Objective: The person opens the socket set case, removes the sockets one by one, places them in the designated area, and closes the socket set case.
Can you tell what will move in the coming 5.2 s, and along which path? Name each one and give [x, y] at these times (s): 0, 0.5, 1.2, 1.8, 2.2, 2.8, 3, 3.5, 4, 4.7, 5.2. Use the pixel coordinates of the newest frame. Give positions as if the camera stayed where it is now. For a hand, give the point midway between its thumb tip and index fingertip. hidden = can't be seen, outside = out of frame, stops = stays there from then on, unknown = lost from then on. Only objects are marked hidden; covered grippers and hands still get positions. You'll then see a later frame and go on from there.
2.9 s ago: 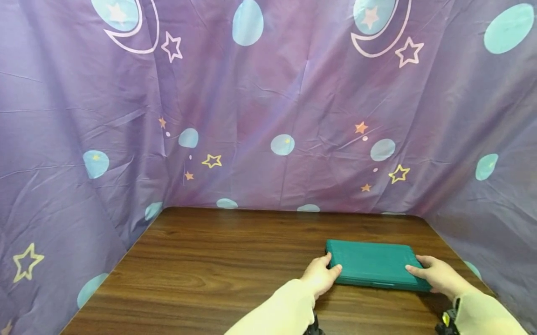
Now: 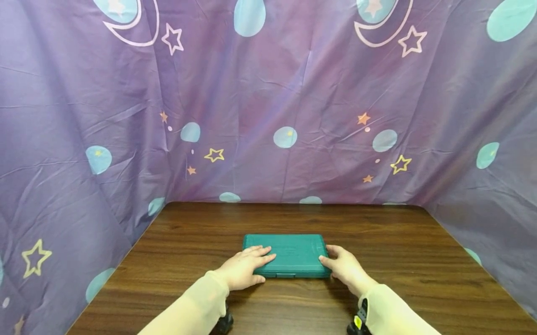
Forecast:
right hand: [329, 248] [300, 275] [293, 269] [293, 264] [293, 264] [292, 272] [291, 273] [295, 276] [309, 262] [310, 259] [311, 255]

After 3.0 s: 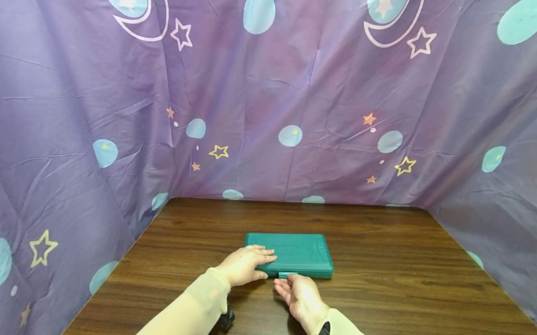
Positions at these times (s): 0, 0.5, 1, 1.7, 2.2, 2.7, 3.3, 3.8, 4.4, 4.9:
left hand: [280, 263] [281, 258] [281, 258] [281, 259] [280, 255] [276, 257] [274, 286] [272, 289] [271, 295] [270, 300]
right hand: [293, 271] [297, 274] [312, 260] [312, 258] [314, 254] [312, 239] [310, 228] [316, 213] [319, 201] [326, 206]

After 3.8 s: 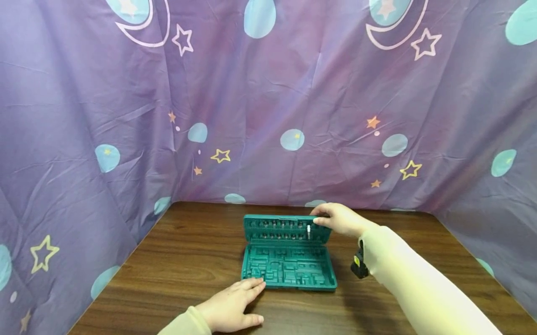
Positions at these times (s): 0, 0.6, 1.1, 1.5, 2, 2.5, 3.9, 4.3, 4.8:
left hand: [273, 297] [272, 302] [271, 308] [270, 310] [270, 311] [268, 308] [266, 280] [267, 279] unknown
right hand: [319, 218] [322, 205] [329, 211] [329, 221] [327, 229] [328, 232] [319, 235] [313, 236] [313, 232]

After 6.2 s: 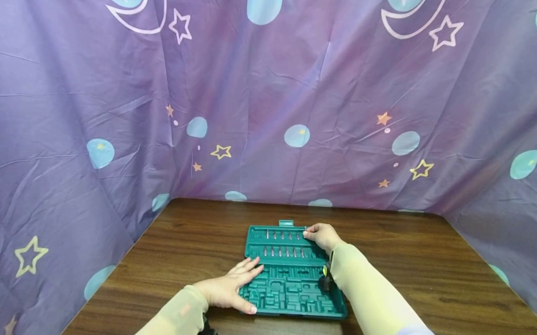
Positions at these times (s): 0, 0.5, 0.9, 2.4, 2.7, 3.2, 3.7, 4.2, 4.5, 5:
metal bit socket: [306, 230] [309, 226] [321, 223] [342, 245] stops
right hand: [311, 233] [314, 226] [327, 225] [347, 245] [348, 246] [346, 242] [310, 231] [305, 237] stops

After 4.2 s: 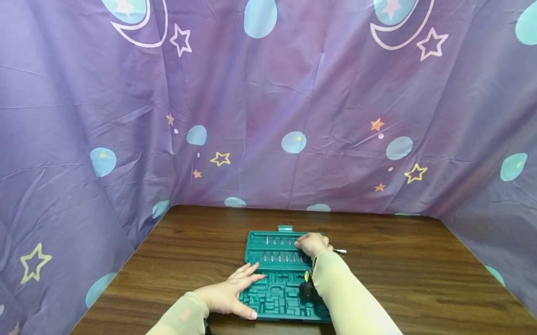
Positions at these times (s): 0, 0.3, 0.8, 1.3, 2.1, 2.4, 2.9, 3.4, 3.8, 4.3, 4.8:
metal bit socket: [297, 242] [297, 241] [297, 241] [298, 240] [314, 229] [327, 230] [339, 251] [339, 254] stops
right hand: [304, 241] [303, 241] [304, 239] [304, 237] [320, 230] [333, 233] [347, 250] [347, 253] [347, 254] [347, 247] [324, 229]

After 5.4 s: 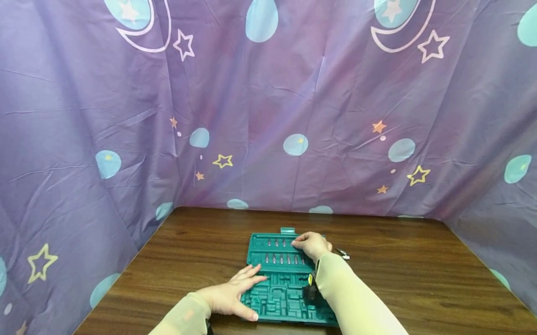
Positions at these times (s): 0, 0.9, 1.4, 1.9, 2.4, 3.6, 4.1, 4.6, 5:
metal bit socket: [291, 244] [291, 243] [291, 242] [292, 242] [297, 232] [347, 257] [346, 261] stops
right hand: [302, 241] [300, 242] [299, 240] [300, 241] [303, 235] [353, 256] stops

